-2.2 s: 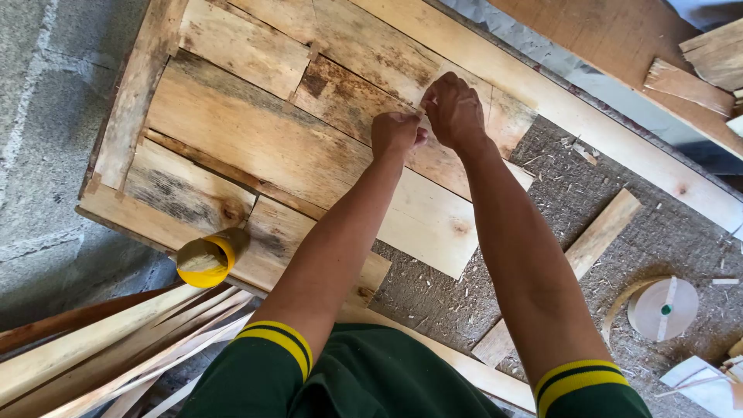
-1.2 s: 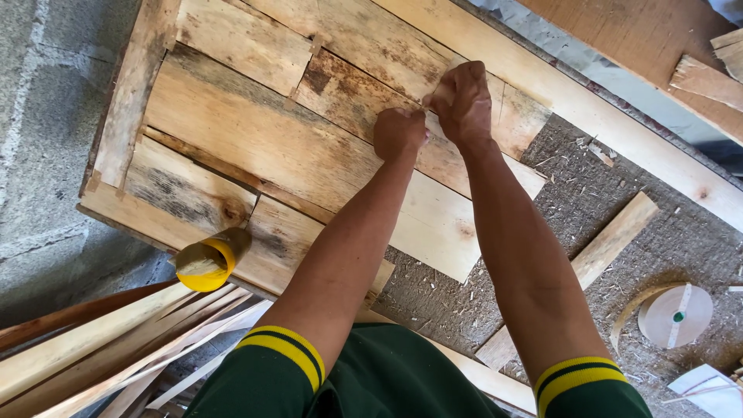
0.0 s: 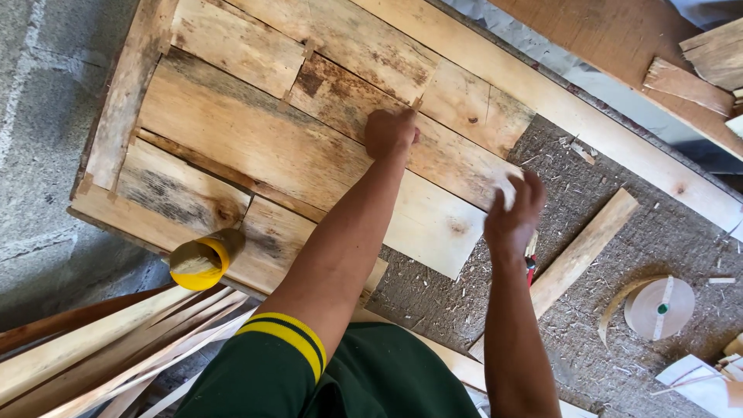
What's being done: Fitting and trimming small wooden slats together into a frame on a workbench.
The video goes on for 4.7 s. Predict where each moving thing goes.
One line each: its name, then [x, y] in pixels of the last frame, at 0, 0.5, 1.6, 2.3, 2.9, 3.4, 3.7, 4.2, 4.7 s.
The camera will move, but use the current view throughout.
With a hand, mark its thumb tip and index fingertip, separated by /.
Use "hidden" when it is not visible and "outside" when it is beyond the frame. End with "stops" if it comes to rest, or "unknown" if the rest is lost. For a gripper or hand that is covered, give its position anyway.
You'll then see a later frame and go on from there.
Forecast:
red utility knife: [531, 265] [526, 269] [444, 125] [436, 121] [512, 171] [552, 223] [544, 226] stops
small strip of brown tape: [416, 107] [414, 109] [414, 113] [412, 113] [411, 113] [407, 116] [427, 138] [432, 134] [454, 107]
left hand: [409, 111]/[410, 129] [409, 114]/[409, 130] [414, 118]/[414, 126] [410, 120]/[412, 124] [404, 111]/[409, 114] [394, 95]/[409, 112] [413, 105]/[433, 132] [420, 114]/[436, 131] [428, 109]/[421, 93]
right hand: [501, 185]/[510, 176] [513, 268]/[535, 258] [447, 132]/[446, 119] [445, 126]/[441, 119] [505, 178]/[520, 171] [541, 214]/[554, 209] [455, 147]/[454, 137] [434, 130]/[436, 130] [466, 101]/[467, 106]

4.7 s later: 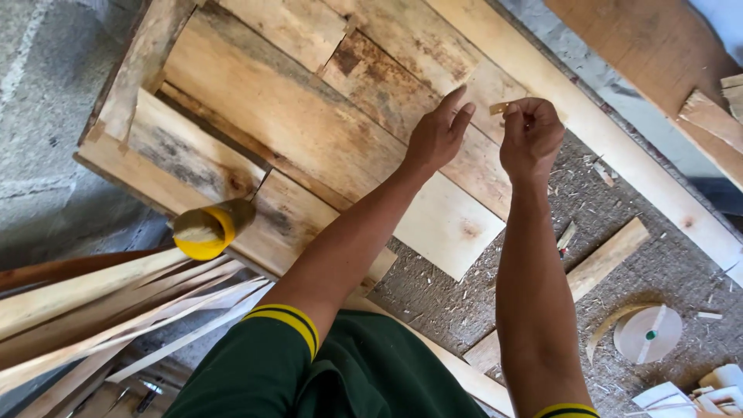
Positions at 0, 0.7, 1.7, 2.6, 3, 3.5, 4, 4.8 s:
small strip of brown tape: [499, 108] [525, 75] [497, 50] [485, 49] [485, 49] [484, 32] stops
left hand: [472, 106]/[465, 89] [467, 123]/[477, 87] [469, 120]/[477, 83] [466, 117]/[475, 80] [467, 117]/[474, 79] [469, 115]/[468, 74] [463, 116]/[466, 58] [391, 320]/[381, 284]
right hand: [513, 104]/[513, 108] [534, 76]/[531, 77] [496, 59]/[493, 61] [482, 56]/[493, 53] [483, 50]/[511, 48] [474, 59]/[511, 37] [500, 159]/[542, 140] [496, 292]/[524, 283]

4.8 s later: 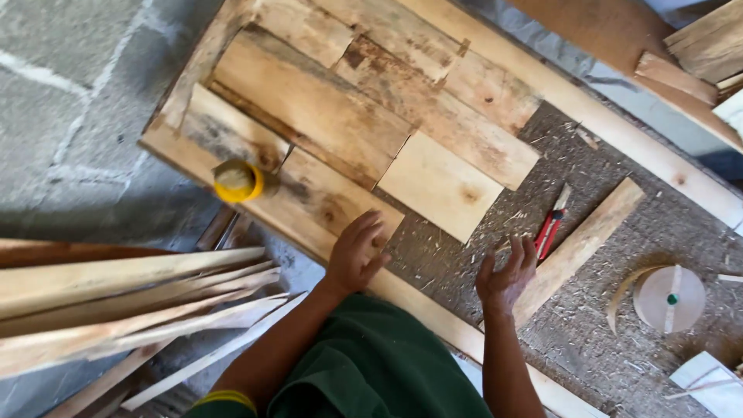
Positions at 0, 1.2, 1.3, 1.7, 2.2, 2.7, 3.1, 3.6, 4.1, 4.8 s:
yellow cup with sponge: [238, 181] [238, 181] [238, 181] [238, 181] [238, 181] [246, 160] [247, 162] [248, 145] [255, 145] [261, 159]
left hand: [389, 256]/[380, 224] [235, 146]/[225, 124] [245, 144]/[232, 115] [258, 136]/[237, 104] [259, 133]/[241, 102] [259, 130]/[235, 99] [265, 133]/[248, 100] [268, 135]/[249, 99] [266, 134]/[244, 98] [249, 147]/[242, 131]
right hand: [491, 250]/[515, 235] [321, 209]/[316, 183] [314, 204]/[312, 175] [308, 196]/[309, 164] [281, 196]/[292, 147] [260, 182]/[275, 147] [257, 182]/[271, 148] [257, 160]/[273, 130] [263, 164]/[277, 122] [310, 194]/[312, 159]

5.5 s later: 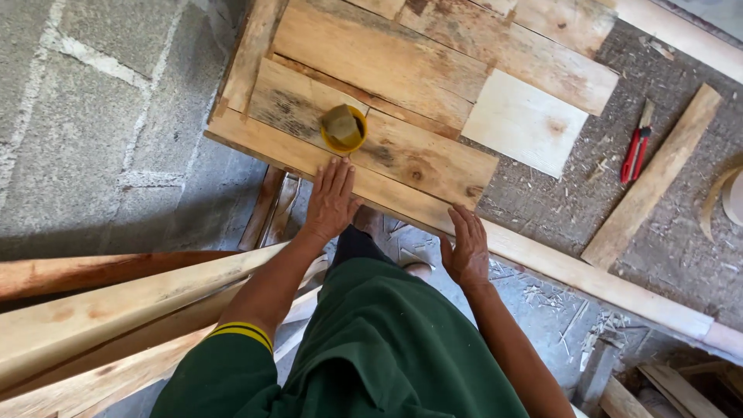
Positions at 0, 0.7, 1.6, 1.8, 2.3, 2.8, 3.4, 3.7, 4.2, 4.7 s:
left hand: [362, 196]/[350, 165] [371, 200]/[349, 169] [387, 206]/[373, 176] [418, 214]/[413, 178] [421, 206]/[416, 172] [421, 203]/[416, 169] [396, 186]/[371, 156] [380, 184]/[357, 154] [383, 184]/[357, 154] [437, 166]/[435, 131]
right hand: [441, 235]/[451, 208] [474, 286]/[491, 267] [478, 278]/[492, 261] [479, 233]/[484, 224] [467, 198]/[470, 199] stops

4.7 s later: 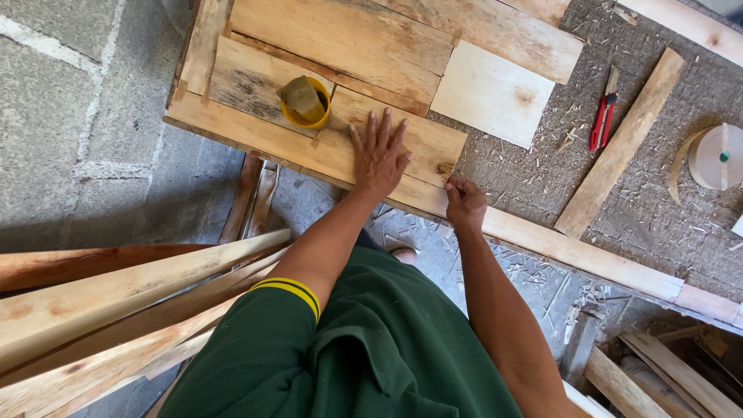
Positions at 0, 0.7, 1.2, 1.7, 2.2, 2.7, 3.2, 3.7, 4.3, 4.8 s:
yellow cup with sponge: [305, 102] [305, 102] [305, 102] [305, 102] [305, 102] [305, 102] [305, 102] [321, 108] [381, 31] [387, 14]
red utility knife: [605, 110] [605, 110] [605, 110] [606, 114] [580, 126] [443, 132] [402, 110] [380, 90] [453, 22] [458, 12]
left hand: [410, 154]/[404, 118] [409, 152]/[399, 118] [414, 148]/[400, 115] [412, 147]/[400, 113] [413, 149]/[391, 113] [399, 177]/[390, 154] [302, 145]/[295, 122] [312, 116]/[298, 82] [312, 110]/[298, 79] [311, 107]/[298, 77]
right hand: [448, 186]/[450, 182] [452, 182]/[453, 181] [563, 151]/[584, 138] [590, 136]/[610, 124] [552, 140]/[569, 130] [423, 152]/[438, 125] [351, 164]/[373, 110] [325, 136]/[341, 95] [373, 61]/[414, 19] [376, 47]/[413, 12]

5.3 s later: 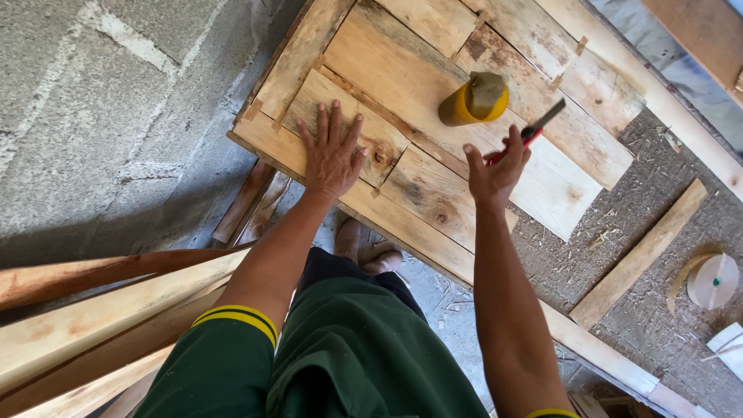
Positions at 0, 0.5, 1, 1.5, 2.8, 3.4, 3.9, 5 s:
red utility knife: [529, 134] [453, 214] [440, 200] [440, 197] [446, 210] [440, 192] [444, 204] [443, 194]
left hand: [367, 147]/[360, 113] [422, 215]/[428, 183] [427, 218]/[430, 180] [427, 218]/[427, 178] stops
right hand: [465, 144]/[515, 127] [454, 240]/[463, 208] [442, 231]/[448, 194] [443, 222]/[441, 191] [450, 225]/[453, 203] [446, 209]/[442, 187] [452, 219]/[445, 196] [446, 211]/[446, 186]

